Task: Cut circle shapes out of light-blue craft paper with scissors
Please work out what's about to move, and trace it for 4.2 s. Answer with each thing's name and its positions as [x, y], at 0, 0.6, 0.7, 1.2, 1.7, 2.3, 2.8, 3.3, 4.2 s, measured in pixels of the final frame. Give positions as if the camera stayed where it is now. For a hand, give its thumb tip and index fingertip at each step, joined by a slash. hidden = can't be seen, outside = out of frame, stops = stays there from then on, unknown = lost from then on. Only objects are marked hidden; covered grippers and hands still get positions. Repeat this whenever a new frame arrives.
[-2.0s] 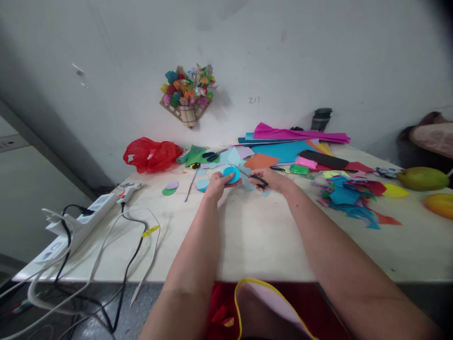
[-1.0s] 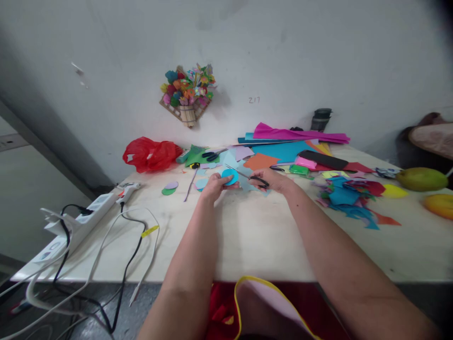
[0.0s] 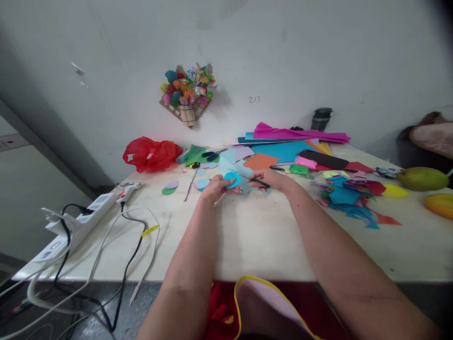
black-handled scissors: [252, 178] [252, 179] [252, 180] [251, 180] [251, 180] [252, 181] [253, 174] [257, 181] [255, 188]
bright blue circle template: [232, 179] [232, 180] [232, 180] [232, 180] [232, 182] [232, 182] [232, 183] [242, 186] [241, 184]
light-blue paper sheet: [241, 179] [242, 182] [242, 182] [243, 185] [243, 188] [243, 189] [244, 189] hidden hidden
left hand: [238, 180]/[236, 186] [238, 181]/[234, 185] [238, 181]/[234, 185] [238, 182]/[233, 186] [238, 183]/[233, 186] [239, 184]/[233, 185] [238, 184]/[233, 186] [249, 189]/[242, 191] unknown
right hand: [245, 189]/[250, 185] [246, 188]/[250, 185] [246, 189]/[250, 186] [245, 189]/[250, 185] [247, 191]/[250, 187] [246, 191]/[249, 187] [245, 182]/[250, 181] [257, 187]/[258, 184] [242, 180]/[247, 181]

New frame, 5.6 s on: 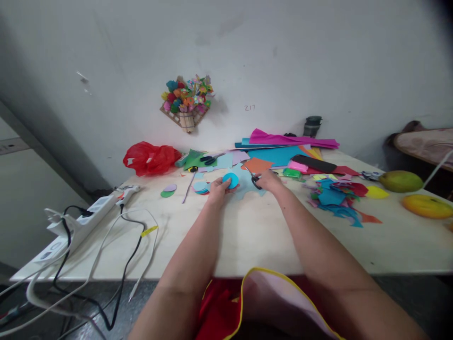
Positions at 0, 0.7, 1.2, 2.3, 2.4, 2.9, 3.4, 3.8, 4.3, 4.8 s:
black-handled scissors: [253, 178] [239, 180] stops
right hand: [255, 184]/[252, 179] [235, 186]/[241, 189] [234, 186]/[242, 188] [236, 187]/[244, 187] [236, 187]/[244, 187] [236, 185]/[245, 187] stops

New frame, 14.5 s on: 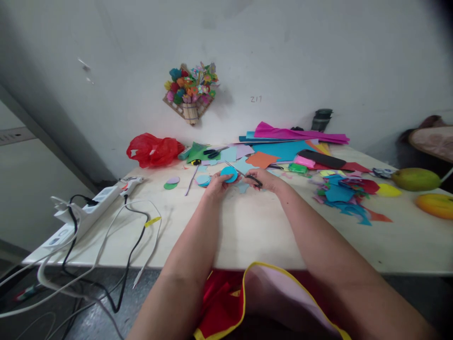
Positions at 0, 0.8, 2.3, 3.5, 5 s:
black-handled scissors: [245, 176] [246, 175] [247, 176] [265, 176] [265, 176]
right hand: [240, 183]/[246, 182] [242, 181]/[251, 182] [241, 183]/[246, 183] [251, 173]/[252, 176] [243, 177]/[237, 172]

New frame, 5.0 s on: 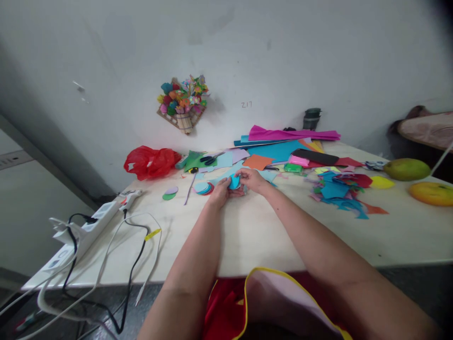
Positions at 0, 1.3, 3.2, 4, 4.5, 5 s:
bright blue circle template: [234, 181] [238, 174] [236, 186] [235, 182] [232, 191] [239, 176]
light-blue paper circle: [233, 184] hidden [202, 187] stops
right hand: [240, 182]/[233, 177] [242, 177]/[241, 175] [243, 187]/[240, 184] [241, 185]/[239, 182] [243, 199]/[232, 191] [243, 182]/[238, 180]

